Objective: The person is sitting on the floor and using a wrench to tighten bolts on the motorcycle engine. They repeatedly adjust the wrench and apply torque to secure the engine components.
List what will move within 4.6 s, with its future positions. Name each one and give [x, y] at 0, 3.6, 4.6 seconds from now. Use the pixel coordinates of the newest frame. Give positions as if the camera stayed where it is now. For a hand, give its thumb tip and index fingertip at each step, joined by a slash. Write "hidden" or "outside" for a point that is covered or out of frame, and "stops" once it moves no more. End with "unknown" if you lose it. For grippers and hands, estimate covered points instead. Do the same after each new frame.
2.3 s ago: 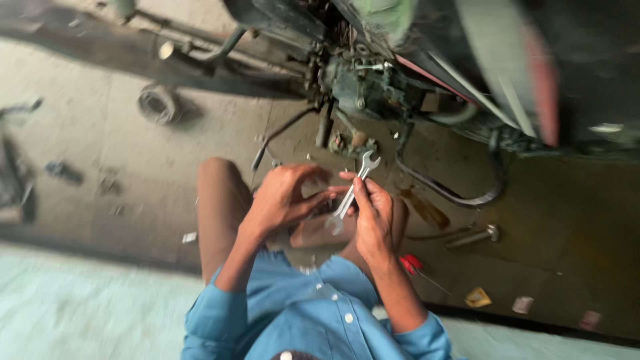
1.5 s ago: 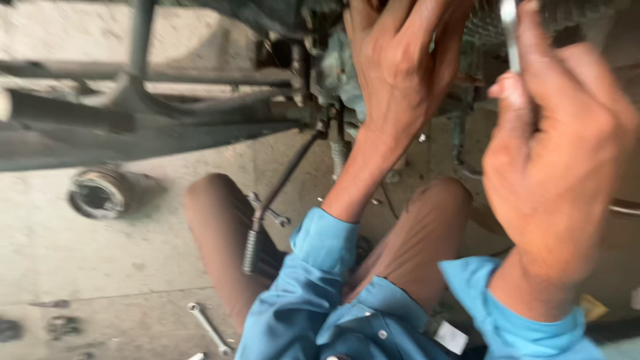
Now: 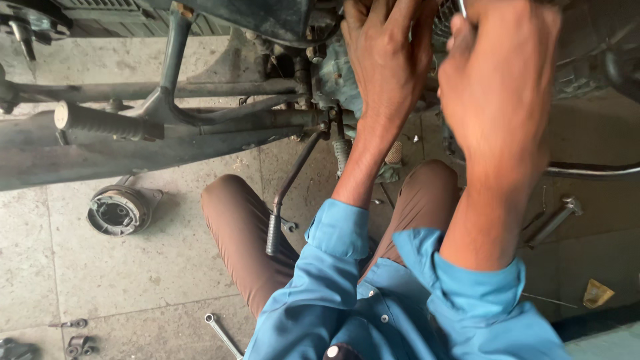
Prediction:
large silver open-ended wrench: [463, 12] [505, 63] [406, 157]
right hand: [462, 28]/[467, 31] [466, 19]/[485, 22] [371, 130]/[396, 123]

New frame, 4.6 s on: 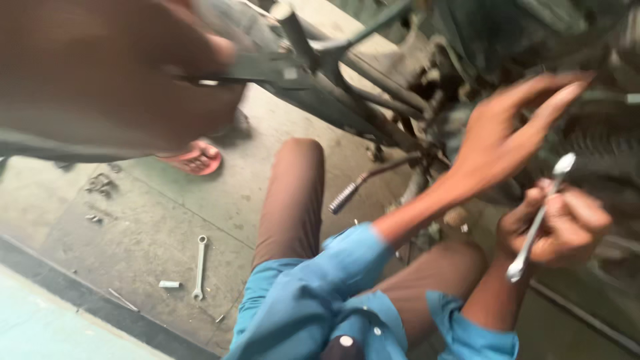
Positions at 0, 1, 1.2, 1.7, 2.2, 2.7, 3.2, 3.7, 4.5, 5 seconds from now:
large silver open-ended wrench: [540, 217] [511, 169] [536, 202] [624, 198] [614, 132] outside [611, 140] [575, 123] [618, 153] [610, 140]
small silver open-ended wrench: hidden [248, 190] [246, 190] hidden hidden hidden [595, 129] hidden hidden hidden
left hand: [565, 108]/[579, 84] [249, 181]/[253, 178] [247, 183]/[253, 178] [414, 224]/[436, 204] [588, 121]/[615, 103] [628, 123]/outside [622, 123]/outside [628, 130]/outside [579, 138]/[610, 112] [580, 135]/[592, 116]
right hand: [530, 182]/[547, 191] [522, 174]/[501, 153] [575, 205]/[561, 169] [601, 185]/[623, 173] [606, 153]/[638, 135] [620, 152]/outside [609, 147]/[632, 136] [571, 122]/[598, 109] [608, 167]/[631, 143] [606, 148]/[615, 133]

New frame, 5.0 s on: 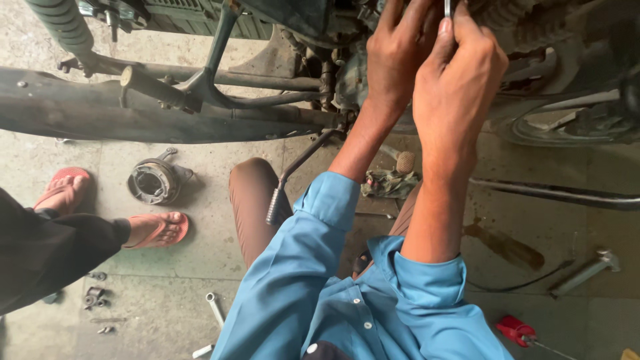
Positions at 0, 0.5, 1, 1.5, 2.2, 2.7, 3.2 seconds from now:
large silver open-ended wrench: [448, 12] [455, 14] [460, 33] [464, 51] [455, 33] [455, 22] [455, 11]
left hand: [443, 15]/outside [436, 10]/outside [425, 12]/outside [431, 24]/[427, 25] [440, 25]/[429, 23] [438, 20]/[431, 11] [436, 14]/outside
right hand: [447, 22]/[450, 1] [459, 30]/[464, 4] [467, 22]/[469, 5] [459, 44]/[469, 18] [455, 44]/[464, 4] [459, 35]/[457, 25] [461, 33]/[468, 2]

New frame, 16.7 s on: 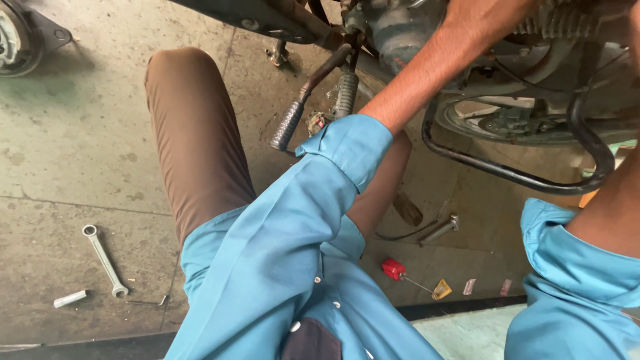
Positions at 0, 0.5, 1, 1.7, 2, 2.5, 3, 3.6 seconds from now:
large silver open-ended wrench: hidden hidden hidden [500, 76] [524, 87] [620, 41] [607, 25] outside

